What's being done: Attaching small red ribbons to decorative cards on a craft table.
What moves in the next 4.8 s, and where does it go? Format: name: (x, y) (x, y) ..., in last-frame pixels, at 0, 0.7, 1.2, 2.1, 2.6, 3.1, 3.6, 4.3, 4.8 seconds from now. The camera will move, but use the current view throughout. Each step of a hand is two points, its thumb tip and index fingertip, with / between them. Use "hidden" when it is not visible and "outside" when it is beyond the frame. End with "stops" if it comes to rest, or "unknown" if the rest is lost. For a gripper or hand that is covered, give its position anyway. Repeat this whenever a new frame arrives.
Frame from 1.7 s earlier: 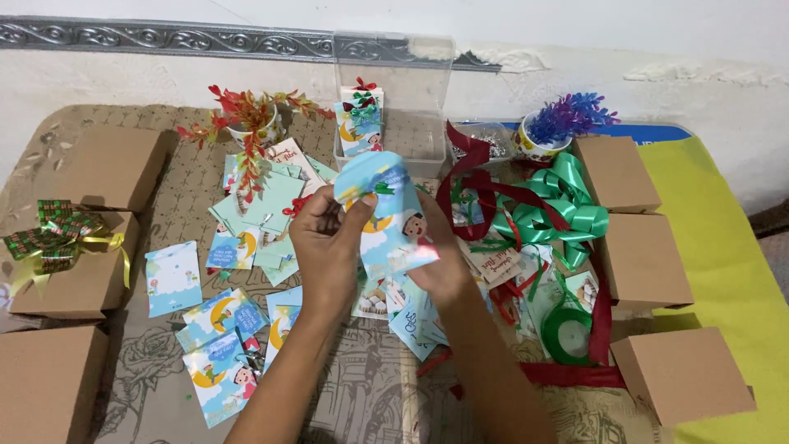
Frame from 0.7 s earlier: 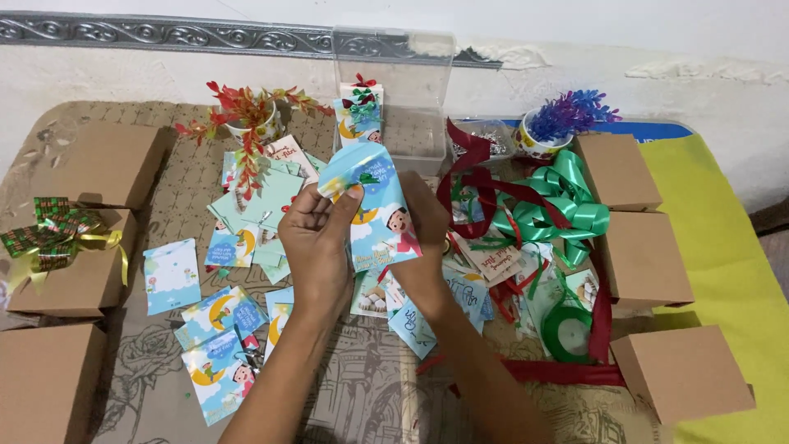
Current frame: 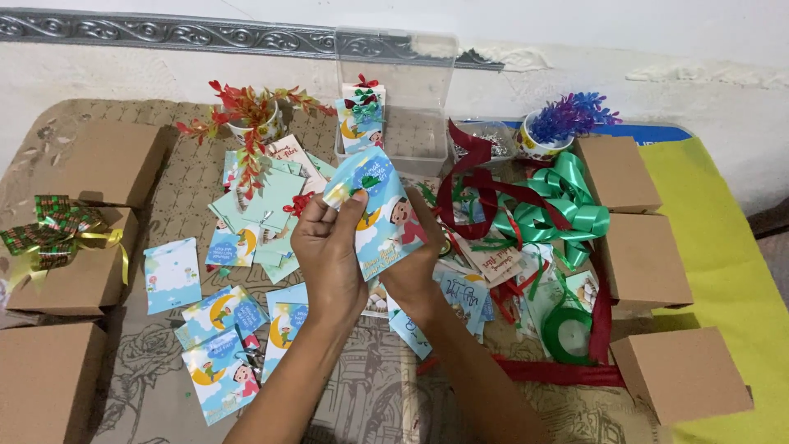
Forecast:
left hand: (362, 191)/(354, 189) (352, 198)/(348, 193) (368, 195)/(355, 181) (375, 195)/(355, 187) (359, 196)/(335, 173) (359, 193)/(334, 176) (369, 191)/(342, 170) (355, 196)/(340, 190) (376, 203)/(351, 184)
right hand: (357, 221)/(389, 193) (394, 192)/(370, 197) (398, 188)/(369, 189) (404, 178)/(362, 176) (404, 195)/(373, 192) (373, 197)/(368, 194) (387, 202)/(357, 199) (350, 212)/(362, 210) (408, 194)/(378, 209)

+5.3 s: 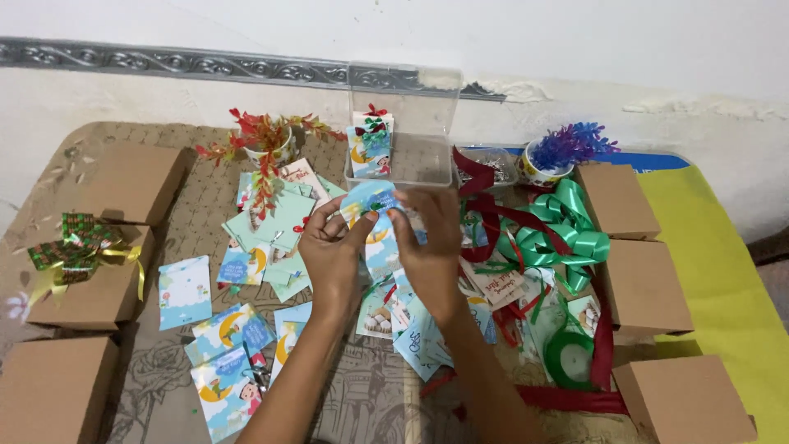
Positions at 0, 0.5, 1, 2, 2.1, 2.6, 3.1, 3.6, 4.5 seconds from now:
left hand: (377, 213)/(350, 198) (383, 218)/(355, 201) (378, 216)/(353, 199) (376, 216)/(345, 195) (377, 216)/(346, 194) (376, 222)/(352, 194) (374, 220)/(347, 196) (368, 220)/(343, 202) (364, 217)/(325, 192)
right hand: (390, 210)/(393, 191) (394, 206)/(391, 208) (386, 217)/(388, 222) (389, 212)/(398, 200) (391, 211)/(396, 197) (401, 208)/(396, 210) (393, 213)/(388, 210) (387, 219)/(384, 219) (387, 220)/(391, 212)

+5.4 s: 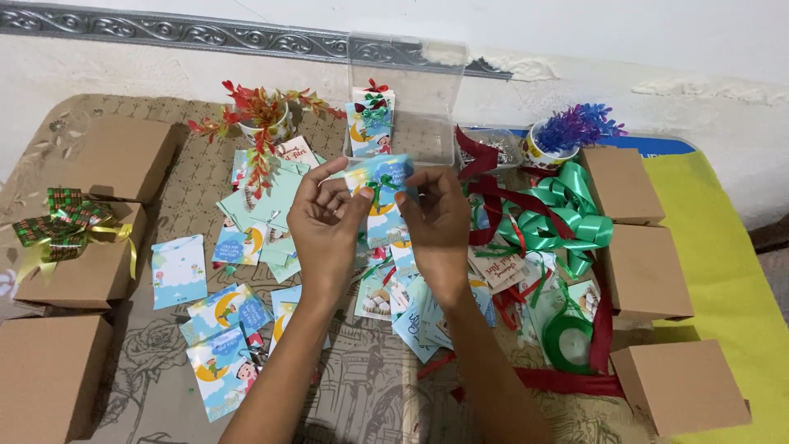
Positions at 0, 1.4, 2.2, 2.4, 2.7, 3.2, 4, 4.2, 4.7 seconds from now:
blue cartoon envelope with green bow: (383, 202) (383, 214) (396, 225) (394, 220) (394, 220) (393, 210) (388, 223) (388, 224) (389, 232)
left hand: (366, 191)/(343, 162) (366, 188)/(343, 167) (381, 199)/(337, 161) (378, 194)/(358, 170) (386, 201)/(377, 179) (376, 202)/(374, 179) (370, 201)/(373, 193) (373, 209)/(379, 200) (372, 206)/(377, 206)
right hand: (404, 190)/(409, 181) (380, 214)/(385, 190) (396, 206)/(378, 208) (408, 192)/(391, 177) (419, 190)/(412, 175) (415, 186)/(404, 175) (415, 189)/(404, 189) (409, 195)/(395, 196) (410, 198)/(396, 198)

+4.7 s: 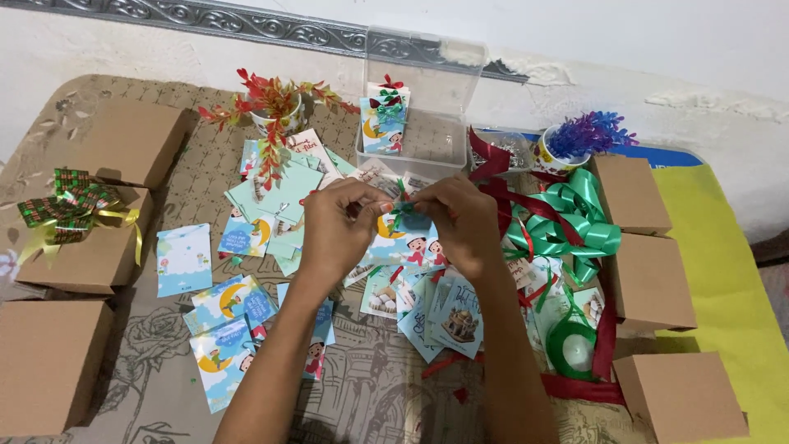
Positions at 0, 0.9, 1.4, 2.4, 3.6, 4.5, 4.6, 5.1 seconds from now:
blue cartoon envelope with green bow: (402, 231) (399, 219) (401, 210) (442, 117) (434, 117) (428, 111) stops
left hand: (386, 203)/(392, 204) (378, 199)/(381, 206) (383, 200)/(388, 204) (318, 165)/(336, 166) (324, 170)/(340, 173) (358, 195)/(369, 191) (378, 207)/(384, 198) (415, 252)/(416, 232)
right hand: (423, 197)/(410, 196) (418, 198)/(420, 204) (421, 202)/(419, 199) (475, 122)/(467, 140) (449, 120)/(462, 112) (493, 155)/(489, 150) (506, 141)/(504, 142) (491, 146)/(491, 142)

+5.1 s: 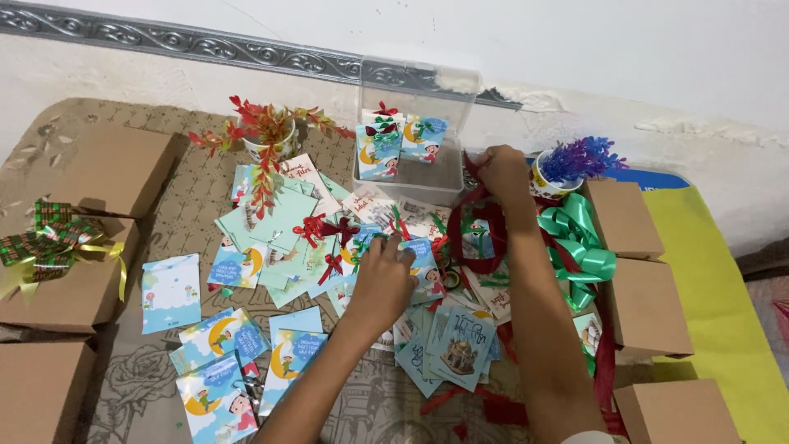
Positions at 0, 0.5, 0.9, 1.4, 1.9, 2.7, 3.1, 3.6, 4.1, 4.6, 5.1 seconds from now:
blue cartoon envelope with moon: (422, 271) (422, 272) (420, 276) (422, 278) (423, 272) (417, 262) (395, 247) (383, 224) (369, 211) (370, 202) (376, 202)
left hand: (410, 279)/(410, 258) (412, 282)/(419, 249) (407, 269)/(412, 256) (412, 272)/(408, 251) (409, 246)/(413, 246) (402, 249)/(396, 239) (383, 237)/(388, 227) (359, 216)/(362, 210) (356, 207)/(353, 209) (359, 211)/(357, 212) (369, 214)/(369, 204)
right hand: (484, 168)/(483, 165) (507, 158)/(494, 158) (512, 154)/(509, 158) (496, 183)/(497, 181) (493, 182)/(491, 178) (523, 172)/(525, 172) (540, 164)/(527, 161) (439, 184)/(426, 179) (384, 189)/(383, 197) (372, 200)/(374, 206) (381, 202)/(377, 201)

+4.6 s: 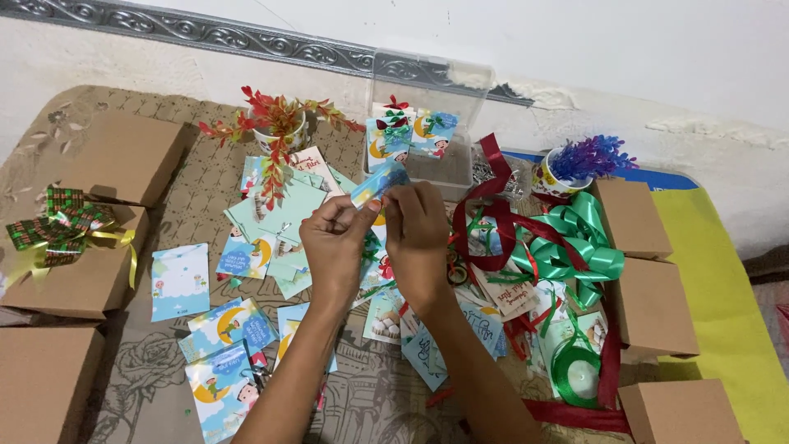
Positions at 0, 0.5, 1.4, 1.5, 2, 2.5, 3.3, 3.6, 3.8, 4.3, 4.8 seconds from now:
blue cartoon envelope with moon: (381, 197) (387, 198) (383, 203) (382, 203) (383, 211) (384, 210) (386, 218) (375, 215) (374, 215) (382, 215) (388, 211)
left hand: (370, 206)/(368, 207) (380, 209)/(380, 199) (381, 208)/(381, 194) (376, 206)/(378, 199) (375, 208)/(379, 218) (380, 207)/(384, 202) (366, 205)/(373, 202) (351, 196)/(366, 197) (351, 195)/(365, 195) (367, 211)/(367, 201) (375, 212)/(380, 201)
right hand: (384, 196)/(386, 201) (393, 198)/(390, 197) (394, 195)/(403, 187) (394, 197)/(402, 187) (397, 197)/(407, 184) (395, 201)/(408, 183) (413, 189)/(407, 179) (395, 208)/(377, 192) (389, 214)/(381, 195) (397, 198)/(403, 182) (400, 199)/(416, 180)

